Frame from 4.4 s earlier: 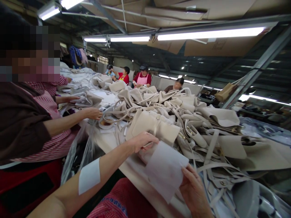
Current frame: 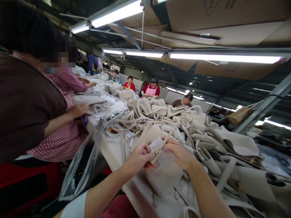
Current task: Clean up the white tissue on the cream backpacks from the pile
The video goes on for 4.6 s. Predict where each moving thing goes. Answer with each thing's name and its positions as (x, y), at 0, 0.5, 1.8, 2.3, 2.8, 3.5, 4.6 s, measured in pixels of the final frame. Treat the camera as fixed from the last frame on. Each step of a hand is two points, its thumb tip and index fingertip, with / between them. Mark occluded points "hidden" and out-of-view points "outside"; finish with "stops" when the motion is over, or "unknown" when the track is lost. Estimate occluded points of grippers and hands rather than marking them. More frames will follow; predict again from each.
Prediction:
white tissue sheet: (160, 154) (161, 158) (169, 159) (169, 161) (170, 159) (170, 164) (163, 161)
cream backpack: (158, 145) (160, 150) (164, 148) (163, 149) (165, 149) (164, 149) (163, 151)
left hand: (159, 154)/(149, 152) (162, 156)/(158, 157) (173, 157)/(169, 154) (173, 158)/(168, 153) (163, 154)/(166, 153) (169, 157)/(167, 158) (170, 154)/(163, 154)

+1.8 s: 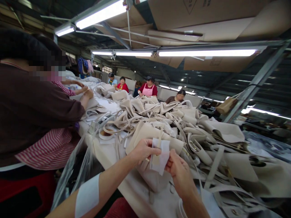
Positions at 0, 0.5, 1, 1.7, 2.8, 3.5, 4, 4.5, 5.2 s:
white tissue sheet: (160, 156) (160, 157) (161, 155) (161, 160) (155, 158) (153, 153) (153, 156) (151, 162) (154, 159)
left hand: (164, 153)/(160, 151) (163, 154)/(159, 149) (154, 152)/(157, 150) (160, 153)/(159, 154) (160, 151)/(154, 151) (151, 149)/(156, 152) (153, 150)/(157, 152) (159, 150)/(155, 147) (162, 151)/(157, 151)
right hand: (168, 150)/(160, 152) (161, 153)/(157, 150) (157, 155)/(156, 152) (161, 159)/(158, 157) (153, 154)/(154, 158) (154, 147)/(153, 149) (155, 148)/(154, 149) (154, 144)/(152, 144) outside

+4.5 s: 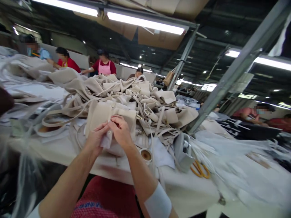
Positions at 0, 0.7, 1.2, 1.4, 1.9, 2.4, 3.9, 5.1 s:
white tissue sheet: (107, 138) (111, 135) (112, 135) (112, 134) (109, 133) (111, 132) (105, 143) (105, 141)
cream backpack: (111, 123) (109, 123) (110, 124) (110, 127) (104, 128) stops
left hand: (113, 125)/(110, 124) (116, 125)/(114, 127) (116, 125)/(114, 126) (113, 126)/(114, 128) (110, 130)/(116, 129) (112, 131)/(113, 126) (107, 129)/(105, 134) (107, 131)/(104, 133)
right hand: (108, 122)/(106, 122) (190, 150)/(191, 156) unknown

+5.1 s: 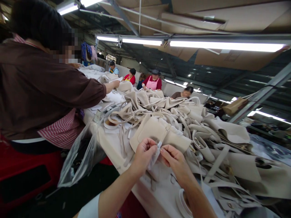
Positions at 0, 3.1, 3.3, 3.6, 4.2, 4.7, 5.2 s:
cream backpack: (158, 142) hidden (175, 94) hidden hidden hidden hidden
cream backpack: hidden (162, 124) (163, 126) (162, 127) (159, 143) stops
left hand: (159, 147)/(154, 146) (167, 100)/(171, 94) (158, 122)/(160, 111) (167, 131)/(165, 127) (162, 166)/(162, 167) (157, 169)/(158, 169) (157, 165)/(159, 165)

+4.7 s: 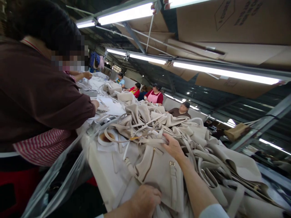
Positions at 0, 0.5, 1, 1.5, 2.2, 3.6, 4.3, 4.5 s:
cream backpack: (160, 174) (163, 175) (170, 179) (158, 185) (152, 179) (166, 194) (164, 183) (172, 182)
left hand: (156, 210)/(157, 210) (157, 206)/(159, 206) (153, 190)/(155, 170) (134, 134)/(139, 135) (149, 141)/(153, 142) (161, 150)/(160, 150) (187, 151)/(179, 152) (188, 154)/(177, 154)
right hand: (163, 144)/(161, 135) (172, 152)/(171, 145) (174, 151)/(178, 154) (190, 118)/(185, 119) (188, 152)/(183, 134) outside/(251, 201) (191, 153)/(186, 146) outside

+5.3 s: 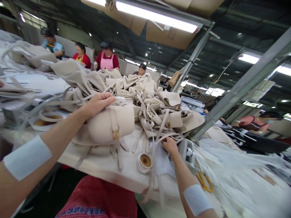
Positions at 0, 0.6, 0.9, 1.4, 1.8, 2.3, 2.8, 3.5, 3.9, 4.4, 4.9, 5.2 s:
cream backpack: (108, 124) (104, 125) (109, 125) (110, 124) (106, 126) (103, 130) (107, 131) (103, 134) stops
white tissue sheet: (164, 161) (167, 172) (170, 182) (169, 161) hidden hidden hidden hidden hidden hidden hidden hidden
left hand: (115, 100)/(109, 105) (113, 102)/(106, 108) (114, 105)/(108, 109) (115, 103)/(109, 108) (112, 98)/(108, 104) (111, 96)/(112, 101) (127, 114)/(131, 116) (117, 122)/(115, 120) (113, 127)/(113, 126) stops

